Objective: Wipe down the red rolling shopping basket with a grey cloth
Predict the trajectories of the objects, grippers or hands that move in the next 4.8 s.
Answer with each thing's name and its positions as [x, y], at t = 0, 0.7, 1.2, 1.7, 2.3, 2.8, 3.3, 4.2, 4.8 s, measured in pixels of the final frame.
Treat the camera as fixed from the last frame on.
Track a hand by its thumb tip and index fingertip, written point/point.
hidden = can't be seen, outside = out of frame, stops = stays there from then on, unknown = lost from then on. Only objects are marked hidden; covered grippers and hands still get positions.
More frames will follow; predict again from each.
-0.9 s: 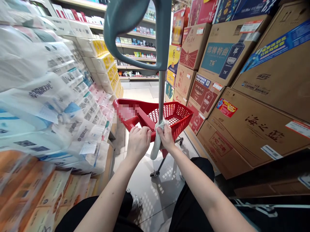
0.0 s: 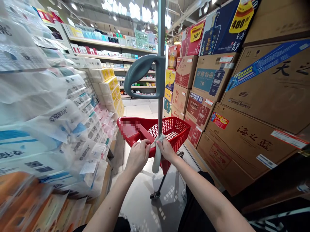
red rolling shopping basket: [157, 132] [157, 132] [158, 132] [156, 132] [156, 133] [150, 134] [149, 135] [152, 134] [155, 132]
grey cloth: [157, 151] [152, 128] [158, 152] [160, 152] [172, 149] [168, 150] [170, 142] [169, 142] [175, 151]
left hand: [150, 146]/[151, 144] [144, 145]/[141, 132] [141, 145]/[138, 133] [140, 147]/[145, 144] [154, 150]/[157, 149] [156, 151]/[155, 151] [160, 152]/[160, 148] [153, 148]/[155, 140] [146, 140]/[147, 136]
right hand: [158, 141]/[157, 139] [154, 110]/[154, 109] [159, 141]/[158, 141] [166, 133]/[159, 142] [176, 129]/[172, 139] [177, 144]/[168, 143] [169, 145]/[163, 144] [165, 149]/[165, 148] [174, 137]/[169, 143]

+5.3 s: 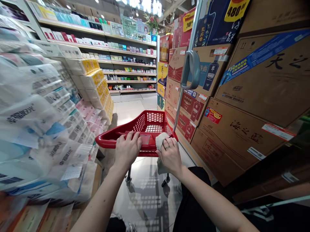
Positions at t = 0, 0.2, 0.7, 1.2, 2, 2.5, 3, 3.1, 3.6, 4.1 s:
grey cloth: [162, 142] [163, 164] [157, 147] [152, 154] [138, 141] [133, 148] [134, 155] [136, 154] [136, 151] [137, 149]
left hand: [142, 140]/[142, 136] [142, 141]/[143, 136] [137, 141]/[137, 134] [139, 145]/[138, 131] [132, 145]/[136, 136] [130, 137]/[132, 133] [135, 137]/[131, 144] [136, 138]/[132, 145] [134, 151]/[133, 143] [136, 150]/[133, 140]
right hand: [157, 152]/[159, 146] [156, 145]/[160, 144] [154, 140]/[157, 142] [150, 125]/[142, 132] [152, 136]/[158, 144] [156, 138]/[160, 144] [167, 138]/[170, 144] [168, 138]/[171, 143] [167, 138]/[171, 144] [162, 131]/[165, 139]

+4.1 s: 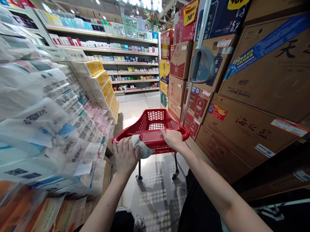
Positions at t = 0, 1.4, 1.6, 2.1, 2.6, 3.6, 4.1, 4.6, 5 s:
red rolling shopping basket: [153, 129] [150, 130] [150, 130] [148, 132] [146, 135] [149, 136] [148, 133] [146, 134] [145, 134]
grey cloth: [140, 147] [158, 147] [157, 147] [152, 153] [151, 153] [158, 155] [160, 153] [146, 160] [147, 159]
left hand: [140, 147]/[136, 138] [159, 132]/[155, 138] [159, 135]/[155, 140] [156, 139]/[155, 143] [157, 137]/[159, 140] [157, 161]/[153, 153] [163, 153]/[154, 152] [143, 160]/[144, 157] [144, 161]/[146, 155]
right hand: [164, 129]/[168, 136] [167, 130]/[169, 136] [168, 129]/[170, 136] [171, 130]/[172, 137] [170, 130]/[172, 137] [175, 126]/[177, 133] [162, 129]/[165, 132] [163, 128]/[165, 133] [165, 127]/[167, 133]

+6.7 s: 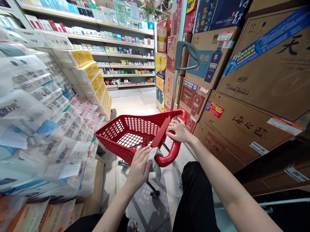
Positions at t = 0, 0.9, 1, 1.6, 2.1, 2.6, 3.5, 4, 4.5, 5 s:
red rolling shopping basket: [138, 137] [136, 141] [136, 141] [136, 142] [133, 142] [133, 144] [133, 142] [133, 139] [128, 145] [128, 147]
grey cloth: [155, 159] [152, 156] [152, 157] [145, 153] [143, 148] [156, 145] [162, 134] [165, 125] [161, 146] [162, 147]
left hand: [151, 161]/[156, 150] [154, 161]/[158, 153] [153, 164]/[158, 155] [141, 146]/[143, 151] [147, 144]/[147, 146] [159, 144]/[160, 139] [165, 127]/[163, 125] [168, 120]/[165, 118] [165, 137]/[161, 128] [164, 147]/[160, 135]
right hand: [167, 133]/[167, 135] [170, 134]/[170, 136] [170, 134]/[170, 136] [170, 135]/[169, 137] [168, 135]/[168, 137] [169, 135]/[169, 138] [172, 124]/[169, 122] [172, 124]/[170, 124] [171, 125]/[169, 125] [172, 126]/[170, 127]

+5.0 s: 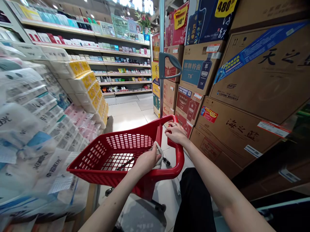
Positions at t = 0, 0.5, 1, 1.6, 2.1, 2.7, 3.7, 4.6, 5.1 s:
red rolling shopping basket: [124, 157] [127, 153] [127, 151] [125, 151] stops
grey cloth: [157, 155] [155, 153] [154, 150] [151, 157] [128, 163] [146, 158] [134, 160] [130, 164] [133, 165]
left hand: [159, 155]/[156, 143] [155, 149]/[154, 151] [154, 151]/[155, 151] [156, 169]/[159, 157] [138, 168]/[140, 158] [156, 164]/[155, 155] [141, 164]/[142, 155] [141, 174]/[140, 165] [142, 175]/[142, 164]
right hand: [167, 133]/[166, 134] [168, 131]/[166, 133] [166, 134]/[165, 130] [163, 136]/[163, 130] [162, 135]/[162, 130] [161, 138]/[159, 136] [161, 139]/[158, 138] [156, 148]/[157, 152] [152, 157]/[160, 159]

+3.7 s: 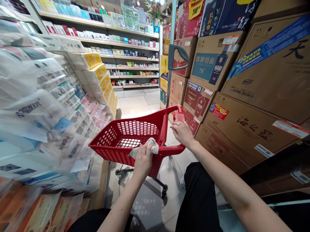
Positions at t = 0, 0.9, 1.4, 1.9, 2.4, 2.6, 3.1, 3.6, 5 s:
red rolling shopping basket: [136, 139] [138, 139] [138, 139] [139, 139] [141, 140] [141, 141] [143, 141] stops
grey cloth: [147, 148] [143, 151] [145, 152] [140, 150] [137, 149] [130, 152] [140, 152] [151, 148] [143, 151]
left hand: [152, 152]/[154, 144] [153, 160]/[151, 152] [153, 162]/[153, 152] [149, 159]/[149, 150] [144, 158]/[146, 149] [137, 160]/[138, 152] [148, 160]/[148, 150] [158, 159]/[159, 148] [147, 149]/[147, 145]
right hand: [173, 130]/[169, 129] [168, 138]/[168, 142] [164, 146]/[171, 149] [167, 143]/[172, 146] [169, 141]/[172, 143] [172, 140]/[176, 142] [176, 140]/[179, 142] [165, 141]/[167, 143] [168, 142]/[168, 143]

